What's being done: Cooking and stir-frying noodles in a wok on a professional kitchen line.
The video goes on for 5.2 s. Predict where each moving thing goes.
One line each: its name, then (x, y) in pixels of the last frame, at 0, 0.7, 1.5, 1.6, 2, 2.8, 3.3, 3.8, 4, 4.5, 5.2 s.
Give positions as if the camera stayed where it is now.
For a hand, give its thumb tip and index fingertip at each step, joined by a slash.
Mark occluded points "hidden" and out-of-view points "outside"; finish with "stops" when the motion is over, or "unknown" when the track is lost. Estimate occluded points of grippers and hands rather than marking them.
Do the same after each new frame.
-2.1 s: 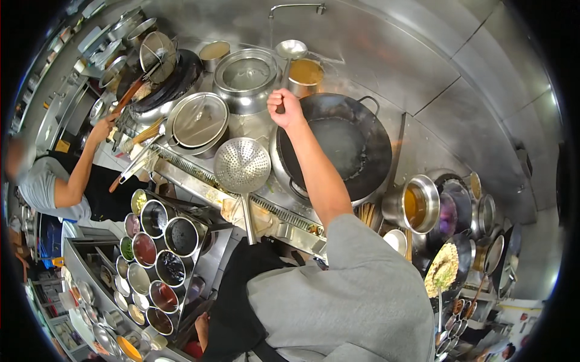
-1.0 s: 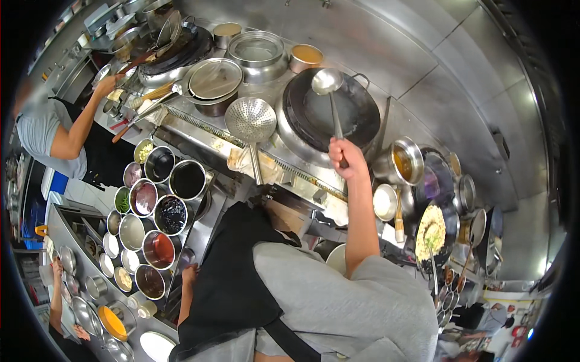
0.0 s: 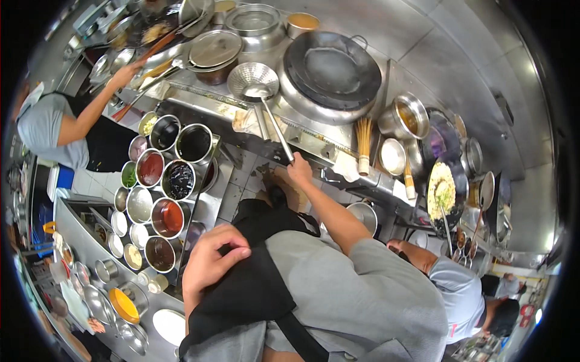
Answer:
steel noodle bowl: hidden hidden (190, 358) (190, 358) (190, 358) (162, 347) (231, 123) (323, 43) (322, 27) (145, 250) outside
bunch of yellow noodles: hidden hidden (190, 358) (190, 358) (190, 358) (163, 348) (221, 129) (330, 66) (338, 74) stops
left hand: (246, 256)/(244, 246) (267, 137)/(252, 129) (220, 219)/(217, 221) (209, 262)/(211, 262) (210, 354)/(211, 351) (175, 358)/(176, 359) (203, 140)/(204, 137) (318, 36)/(313, 30) (302, 25)/(301, 20) (159, 260)/(160, 264) (188, 357)/(188, 354)
right hand: (290, 165)/(295, 161) (355, 166)/(365, 160) (266, 217)/(254, 222) (254, 249)/(241, 257) (213, 278)/(209, 285) (306, 219)/(310, 221) (318, 208)/(318, 212) (343, 221)/(340, 223) (334, 220)/(331, 221) (276, 233)/(281, 233) (296, 151)/(298, 162)

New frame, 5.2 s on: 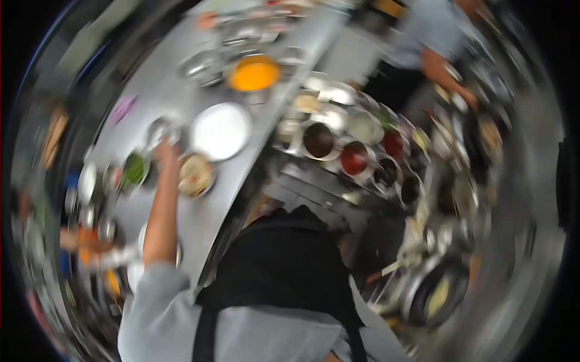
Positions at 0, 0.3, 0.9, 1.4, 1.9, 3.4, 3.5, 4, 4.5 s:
long steel ladle with wooden grip: (396, 265) (408, 249) (429, 303) (430, 317) (438, 310) (477, 283) (482, 266) (478, 233) (476, 297)
steel noodle bowl: (163, 134) (205, 164) hidden hidden hidden hidden hidden hidden hidden
bunch of yellow noodles: (439, 297) (439, 297) (439, 297) (445, 292) (443, 287) stops
left hand: (168, 137)/(171, 137) (314, 260)/(327, 252) (401, 289)/(403, 285) (430, 290)/(431, 286) (433, 286)/(436, 284) (436, 282)/(435, 282) (438, 279)/(437, 276) (436, 254)/(437, 251) (328, 199)/(324, 199)
right hand: (380, 263)/(370, 264) (380, 263)/(372, 261) (394, 315)/(394, 316) (409, 310)/(408, 310) (418, 306)/(417, 307) (448, 292)/(447, 292) (459, 275)/(458, 276) (475, 240)/(474, 237) (474, 304)/(471, 307)

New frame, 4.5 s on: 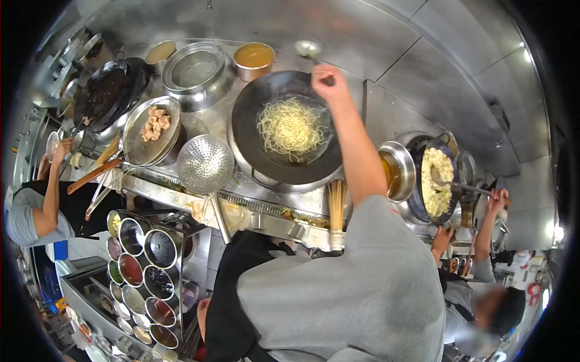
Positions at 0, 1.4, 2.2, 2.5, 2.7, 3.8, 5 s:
long steel ladle with wooden grip: (315, 62) (231, 218) (236, 226) stops
bamboo wok brush: (336, 214) (336, 214) (331, 234) (348, 225) (333, 234) (336, 219) (336, 219)
left hand: (209, 297)/(210, 299) (225, 359)/(219, 357) (267, 351)/(260, 348) (279, 339)/(273, 338) (285, 320)/(282, 318) (267, 347)/(267, 337) outside
right hand: (328, 66)/(333, 71) (262, 244)/(267, 238) (328, 241)/(337, 235) (333, 231)/(335, 229) (329, 241)/(333, 238) (246, 304)/(240, 303) outside

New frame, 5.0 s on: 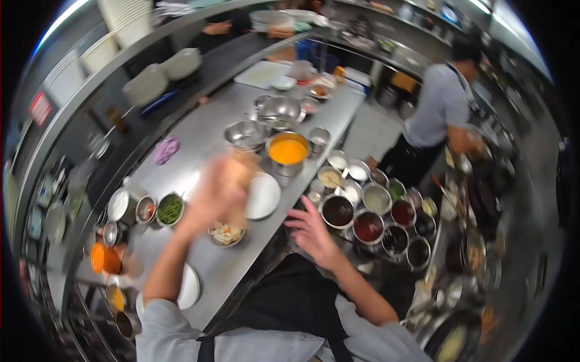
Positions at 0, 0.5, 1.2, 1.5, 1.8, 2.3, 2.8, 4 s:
orange cloth: (236, 186) (410, 238) (481, 299) (495, 300) (496, 294) (478, 298) (492, 298) (441, 289)
left hand: (235, 205)/(227, 170) (382, 223)/(387, 225) (419, 253)/(411, 257) (422, 253)/(431, 262) (437, 269)/(446, 290) (448, 282)/(450, 279) (450, 281)/(448, 290) (420, 284)/(411, 294)
right hand: (296, 238)/(298, 210) (403, 252)/(412, 242) (474, 301)/(471, 288) (479, 295)/(479, 278) (494, 297)/(496, 280) (465, 317)/(470, 314) (443, 295)/(451, 291) (415, 307)/(416, 303)

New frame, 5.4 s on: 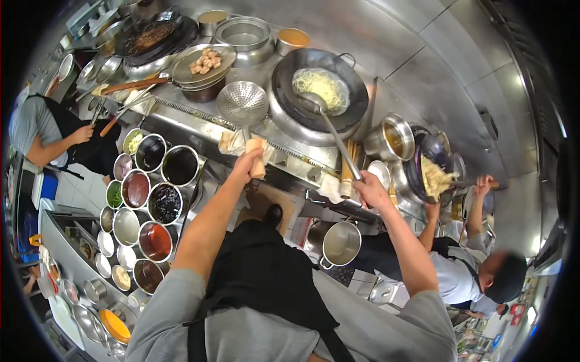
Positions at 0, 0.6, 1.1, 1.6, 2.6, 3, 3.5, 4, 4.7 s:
long steel ladle with wooden grip: (334, 134) (360, 118) (353, 111) (341, 108) (321, 116) (337, 114) (330, 99) (330, 99) (343, 116)
bunch of yellow noodles: (319, 90) (336, 88) (330, 89) (331, 84) (341, 93) (328, 89) (329, 78) (329, 78) (321, 86)
orange cloth: (256, 157) (247, 169) (285, 123) (293, 122) (270, 128) (275, 124) (301, 126) (303, 126) (293, 119)
left hand: (260, 148)/(260, 150) (252, 160)/(252, 159) (284, 106)/(290, 118) (299, 116)/(299, 117) (276, 113)/(280, 125) (284, 115)/(284, 122) (288, 104)/(299, 113) (289, 107)/(302, 117) (299, 108)/(300, 118)
right hand: (353, 183)/(353, 182) (345, 153)/(344, 152) (343, 145)/(341, 143) (335, 159)/(335, 158) (306, 155)/(304, 156) (327, 142)/(330, 138) (310, 128)/(321, 126) (314, 123)/(321, 115) (334, 151)/(332, 150)

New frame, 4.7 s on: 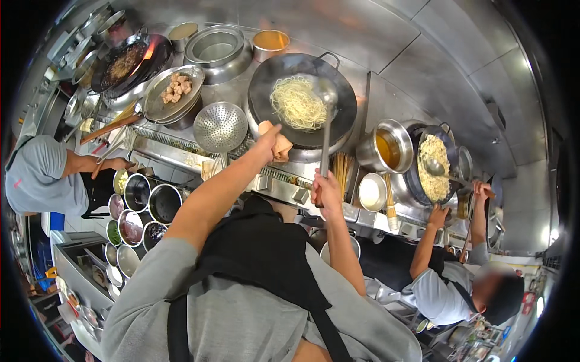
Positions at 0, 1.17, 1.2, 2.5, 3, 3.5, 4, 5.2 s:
long steel ladle with wooden grip: (326, 134) (305, 149) (304, 149) (330, 124) (312, 132) (305, 129) stops
orange cloth: (275, 138) (243, 189) (243, 189) (279, 140) (278, 166) (296, 168) (283, 174) (267, 187)
left hand: (280, 125)/(282, 135) (255, 181)/(262, 180) (254, 183)/(261, 182) (285, 133)/(286, 135) (287, 150)/(288, 156) (279, 153)/(290, 152) (293, 160)/(304, 168) (273, 169)/(278, 173)
right hand: (318, 174)/(316, 172) (325, 206)/(326, 203) (321, 206)/(322, 205) (323, 155)/(325, 152) (314, 178)/(323, 166) (309, 169)/(317, 163) (294, 172)/(295, 164) (289, 186)/(291, 180)

